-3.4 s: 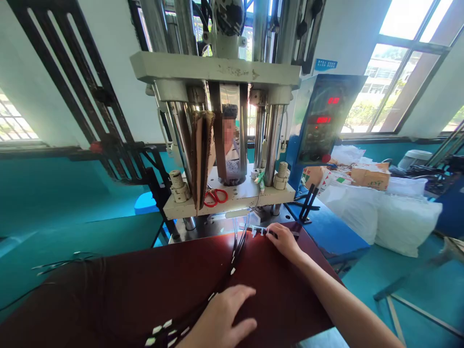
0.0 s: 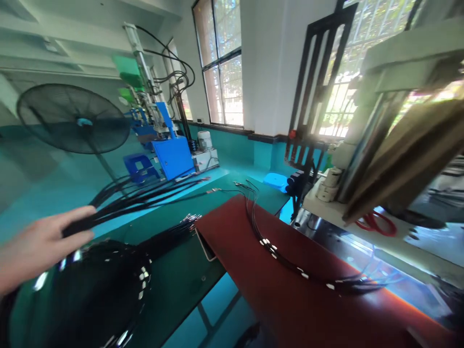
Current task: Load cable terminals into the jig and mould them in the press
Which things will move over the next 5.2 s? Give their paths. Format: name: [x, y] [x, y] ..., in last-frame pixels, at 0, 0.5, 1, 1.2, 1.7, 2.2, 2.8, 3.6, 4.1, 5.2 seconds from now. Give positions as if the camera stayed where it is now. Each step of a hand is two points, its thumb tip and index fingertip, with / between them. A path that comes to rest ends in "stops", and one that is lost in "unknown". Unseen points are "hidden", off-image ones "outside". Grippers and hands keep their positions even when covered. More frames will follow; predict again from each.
black cable bundle with white tags: hidden outside [297, 308] [320, 332] [339, 341] [341, 336] [338, 333] [333, 332] [334, 331] [331, 328]

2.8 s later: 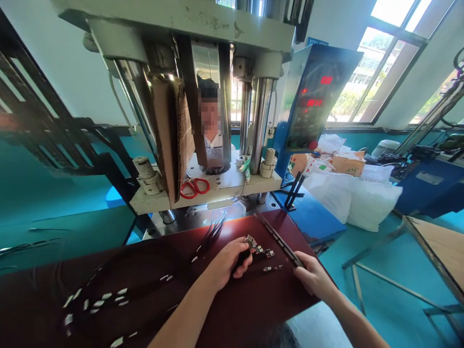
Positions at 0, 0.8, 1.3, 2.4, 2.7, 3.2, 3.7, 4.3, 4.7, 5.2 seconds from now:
black cable bundle with white tags: [190, 298] [192, 297] [190, 297] [188, 299] [188, 298] [187, 296] [184, 296] [183, 298] [180, 299] [180, 301]
long metal jig bar: [279, 242] [266, 237] [261, 243] [261, 243] [261, 242] [257, 243] [261, 241] [258, 243] stops
left hand: [251, 245]/[251, 250] [263, 261]/[259, 267] [262, 259]/[259, 263] [262, 259]/[260, 265] [254, 245]/[251, 248] [260, 254]/[252, 257] [254, 242]/[252, 249] [254, 242]/[251, 251] [253, 244]/[249, 253] [246, 237]/[242, 246]
right hand: [295, 268]/[293, 267] [273, 251]/[267, 267] [267, 253]/[264, 268] unknown

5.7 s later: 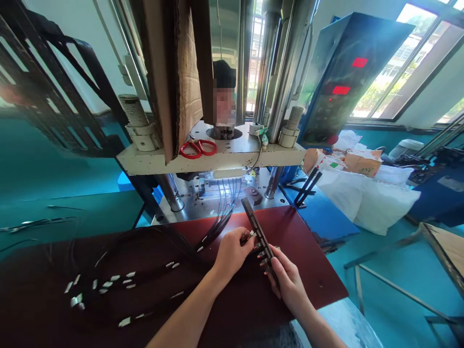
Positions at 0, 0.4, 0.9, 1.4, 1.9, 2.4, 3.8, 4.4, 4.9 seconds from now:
black cable bundle with white tags: [131, 277] [131, 277] [131, 277] [131, 277] [131, 277] [131, 277] [131, 277] [219, 219] [218, 221]
black cable bundle with white tags: [186, 290] [183, 295] [174, 300] [169, 299] [163, 306] [169, 295] [220, 303] stops
long metal jig bar: [261, 242] [259, 244] [257, 244] [256, 245] [258, 242] [257, 243] [254, 247] [254, 253] [254, 253]
left hand: [254, 236]/[250, 245] [251, 235]/[249, 244] [249, 229]/[240, 245] [247, 230]/[236, 245] [232, 216]/[234, 227] [241, 228]/[238, 236] [225, 221]/[218, 217] [224, 223]/[221, 214] [222, 223]/[220, 211]
right hand: [272, 257]/[264, 247] [269, 257]/[262, 246] [272, 259]/[262, 248] [270, 261]/[260, 250] [270, 259]/[261, 249] [271, 260]/[262, 249] [266, 275]/[266, 273] unknown

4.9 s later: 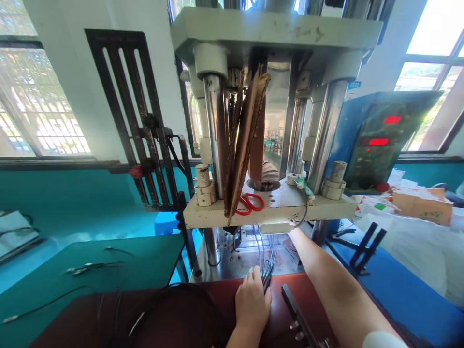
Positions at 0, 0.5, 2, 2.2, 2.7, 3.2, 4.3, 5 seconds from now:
black cable bundle with white tags: [260, 285] [277, 304] outside outside outside outside hidden [150, 261]
long metal jig bar: hidden [272, 242] [346, 307] [347, 312] [351, 315] [351, 315] [351, 315] [348, 317]
translucent plastic moulding runner: hidden hidden [324, 282] [337, 291] [439, 287] hidden hidden hidden
left hand: [263, 289]/[259, 269] [285, 306]/[285, 297] outside outside outside outside unknown

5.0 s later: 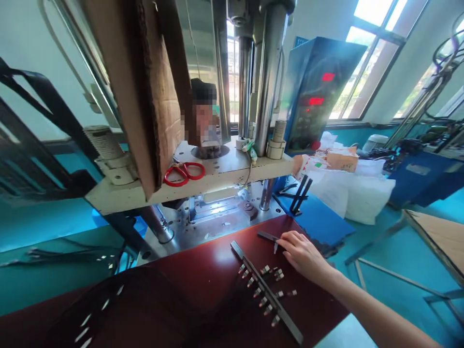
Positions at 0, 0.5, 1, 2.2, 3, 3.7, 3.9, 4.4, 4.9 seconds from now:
black cable bundle with white tags: [181, 300] [181, 300] [181, 300] [166, 313] [183, 301] [177, 304] [179, 305] [188, 301] [169, 308]
long metal jig bar: [286, 246] [286, 244] [289, 239] [298, 249] stops
right hand: [287, 249]/[279, 245] [288, 246]/[281, 242] [288, 241]/[282, 238] [387, 317]/[381, 329] [290, 327]/[268, 294] [292, 333]/[270, 297] [290, 330]/[269, 302] [287, 329]/[266, 297] [288, 321]/[278, 310]

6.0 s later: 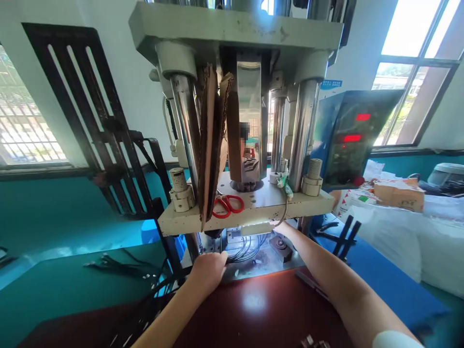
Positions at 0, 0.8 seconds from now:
black cable bundle with white tags: [199, 271] [209, 273]

